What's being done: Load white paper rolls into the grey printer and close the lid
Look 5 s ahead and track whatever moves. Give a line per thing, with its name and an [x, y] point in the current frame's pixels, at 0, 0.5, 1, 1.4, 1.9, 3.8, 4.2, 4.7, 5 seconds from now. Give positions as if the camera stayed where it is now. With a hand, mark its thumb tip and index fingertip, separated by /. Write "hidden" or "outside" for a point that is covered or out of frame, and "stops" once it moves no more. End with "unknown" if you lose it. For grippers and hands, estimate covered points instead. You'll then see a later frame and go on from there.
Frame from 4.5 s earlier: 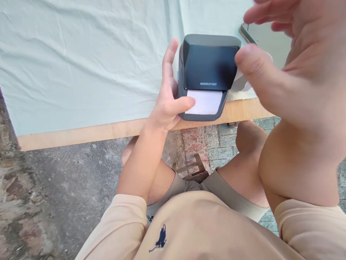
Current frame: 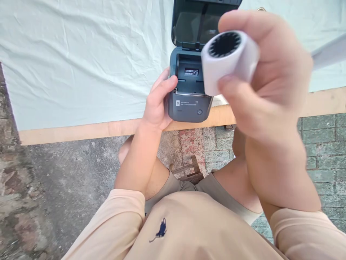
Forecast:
grey label printer: [191, 85] [193, 89] [191, 87] [196, 86] [195, 88] [184, 83] stops
white paper roll with black ribbed core: [228, 62] [197, 82] [192, 88] [195, 107] [192, 111] hidden [228, 62] [226, 70] [226, 70]
gold-edged smartphone: [267, 47] [267, 47] [267, 47] [267, 47] [267, 47] [267, 47] [267, 47] [255, 44] [254, 49]
left hand: [176, 72]/[189, 64] [182, 78]/[188, 69] [185, 90]/[185, 67] [188, 101]/[176, 49] [187, 87]/[186, 59] [163, 72]/[170, 53] [163, 71]/[171, 50] [165, 71]/[172, 52] [166, 71]/[173, 51]
right hand: [223, 78]/[220, 20] [201, 87]/[195, 90] [210, 78]/[209, 70] [256, 40]/outside [200, 94]/[208, 53] unknown

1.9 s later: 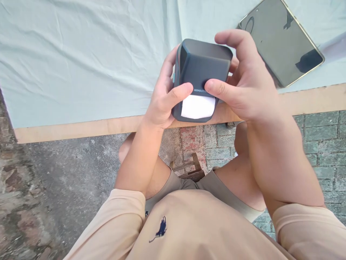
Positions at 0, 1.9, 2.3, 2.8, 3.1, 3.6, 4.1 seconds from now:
grey label printer: [201, 81] [189, 76] [190, 74] [189, 75] [191, 74] stops
white paper roll with black ribbed core: [198, 106] hidden [237, 53] [234, 62] stops
gold-edged smartphone: [282, 42] [282, 42] [282, 42] [266, 33] [266, 38] [266, 47] [267, 52]
left hand: [194, 80]/[191, 48] [166, 63]/[174, 42] [166, 62]/[175, 38] [169, 61]/[176, 40] [169, 62]/[177, 39] [173, 61]/[181, 40] [173, 60]/[181, 39]

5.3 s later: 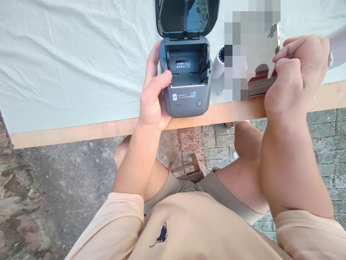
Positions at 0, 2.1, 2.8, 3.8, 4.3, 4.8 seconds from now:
grey label printer: [185, 78] [185, 79] [181, 81] [185, 86] [186, 81] [191, 81]
white paper roll: [337, 49] hidden [168, 67] [177, 79] [155, 86] [180, 108]
gold-edged smartphone: [258, 53] hidden [246, 23] stops
left hand: [169, 69]/[169, 44] [164, 67]/[167, 41] [160, 65]/[167, 44] [172, 68]/[174, 48] [177, 87]/[170, 43] [181, 103]/[169, 44]
right hand: [285, 66]/[273, 67] [224, 31]/[215, 12] [203, 70]/[192, 64] [203, 78]/[200, 77] [181, 100]/[189, 101] unknown

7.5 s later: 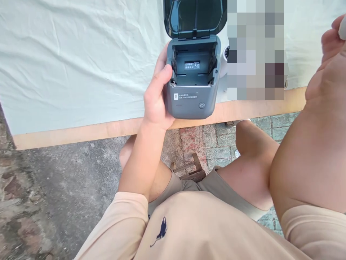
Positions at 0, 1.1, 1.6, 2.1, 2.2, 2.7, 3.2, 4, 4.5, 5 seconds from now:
grey label printer: [192, 79] [193, 79] [193, 77] [199, 82] [199, 83] [193, 79] [200, 82] [190, 76] [195, 78] [192, 77]
white paper roll with black ribbed core: [229, 61] hidden hidden [218, 60] [213, 62] [188, 76] [200, 88] [189, 103] [196, 107] [189, 101]
left hand: [168, 62]/[179, 41] [167, 63]/[177, 45] [168, 62]/[181, 39] [183, 66]/[190, 39] [183, 67]/[188, 36] [172, 70]/[190, 42] [195, 94]/[187, 44] [170, 69]/[185, 44] [165, 74]/[178, 68] [166, 71]/[180, 75]

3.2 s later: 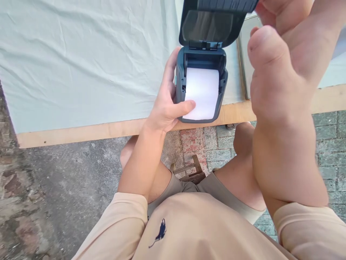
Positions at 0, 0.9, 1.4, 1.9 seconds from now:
grey label printer: [201, 85] [192, 80] [197, 81] [194, 80]
white paper roll with black ribbed core: [202, 91] [191, 105] [197, 109] [190, 104]
left hand: [196, 97]/[189, 48] [172, 72]/[188, 48] [168, 77]/[180, 71] [168, 73]/[182, 77]

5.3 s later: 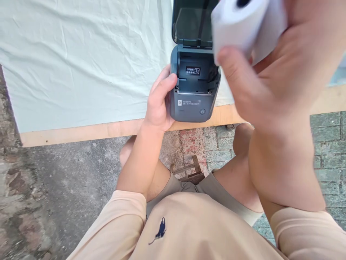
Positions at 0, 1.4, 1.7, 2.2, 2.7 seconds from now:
white paper roll: hidden [194, 93] [195, 107] [189, 104] [193, 107]
left hand: [175, 69]/[184, 67] [188, 94]/[186, 66] [189, 96]/[182, 59] [164, 71]/[179, 62] [160, 71]/[185, 70]

